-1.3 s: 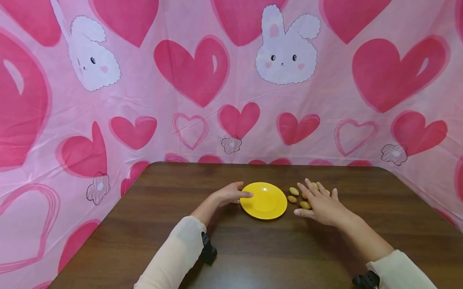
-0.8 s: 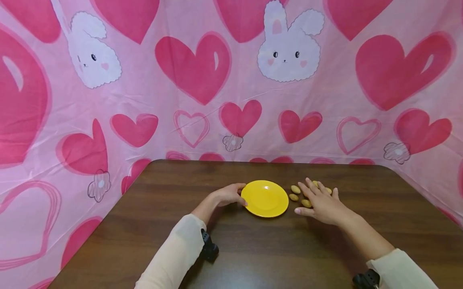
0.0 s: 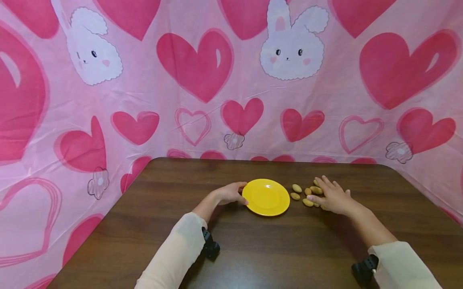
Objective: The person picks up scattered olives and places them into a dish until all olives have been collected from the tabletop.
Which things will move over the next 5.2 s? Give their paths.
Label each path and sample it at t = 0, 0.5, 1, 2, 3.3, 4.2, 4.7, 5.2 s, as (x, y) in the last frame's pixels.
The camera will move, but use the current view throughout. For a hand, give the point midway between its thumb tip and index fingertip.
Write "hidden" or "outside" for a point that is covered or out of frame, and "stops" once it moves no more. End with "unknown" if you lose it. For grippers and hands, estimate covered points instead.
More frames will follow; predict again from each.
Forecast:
yellow-green olive: (328, 190) (328, 190) (328, 190) (328, 184) (297, 168) (277, 171) (271, 175) (268, 182)
right hand: (313, 189) (327, 181) (333, 191) (333, 187) (301, 170) (281, 173) (274, 178) (271, 185)

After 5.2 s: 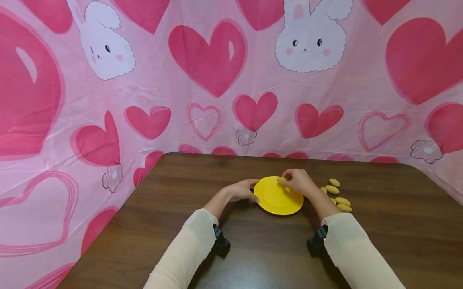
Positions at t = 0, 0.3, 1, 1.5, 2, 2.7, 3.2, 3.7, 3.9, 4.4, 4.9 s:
right hand: (283, 183) (282, 185) (284, 186) (285, 185) (292, 181) (311, 165) (331, 165) (339, 175) (339, 180) stops

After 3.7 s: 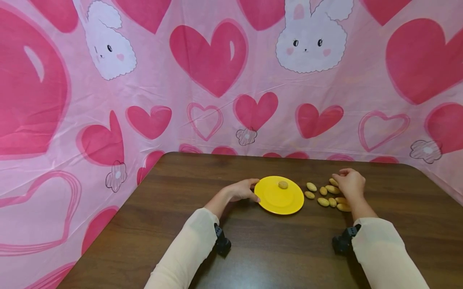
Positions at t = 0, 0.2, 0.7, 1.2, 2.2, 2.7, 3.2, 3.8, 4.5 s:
yellow-green olive: (333, 181) (333, 181) (334, 181) (334, 179) (322, 168) (309, 163) (298, 165) (282, 170) (275, 181)
right hand: (339, 175) (340, 179) (340, 184) (338, 180) (327, 169) (314, 165) (301, 166) (286, 172) (277, 183)

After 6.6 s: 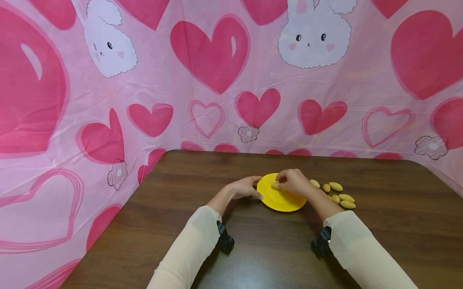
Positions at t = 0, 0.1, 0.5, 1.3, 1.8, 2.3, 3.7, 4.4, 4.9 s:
right hand: (276, 185) (277, 184) (282, 183) (297, 176) (311, 177) (316, 181) (315, 185) (314, 183) (313, 177)

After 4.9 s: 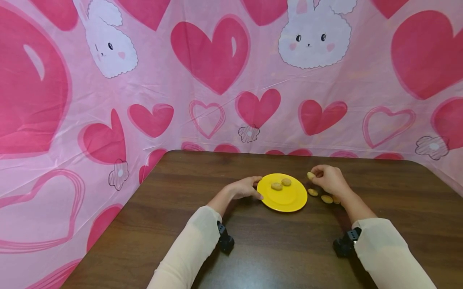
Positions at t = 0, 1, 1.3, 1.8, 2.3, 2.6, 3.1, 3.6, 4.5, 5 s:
yellow-green olive: (311, 176) (299, 175) (295, 177) (289, 183) (288, 188) stops
right hand: (313, 177) (301, 176) (297, 179) (292, 185) (289, 188) (289, 189) (289, 190) (291, 187) (309, 174) (324, 173)

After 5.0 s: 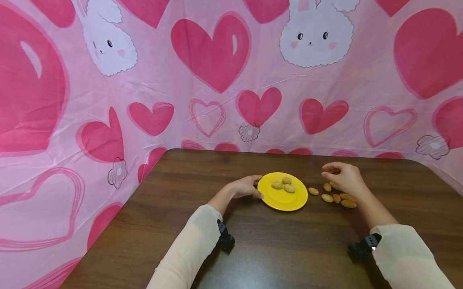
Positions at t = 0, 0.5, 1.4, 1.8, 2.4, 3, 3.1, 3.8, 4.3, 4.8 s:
yellow-green olive: (334, 185) (334, 185) (336, 186) (336, 186) (335, 182) (333, 179) (332, 179) (323, 178) (314, 180) (299, 188)
right hand: (325, 172) (338, 178) (341, 187) (341, 187) (341, 184) (338, 182) (337, 181) (329, 180) (319, 182) (303, 189)

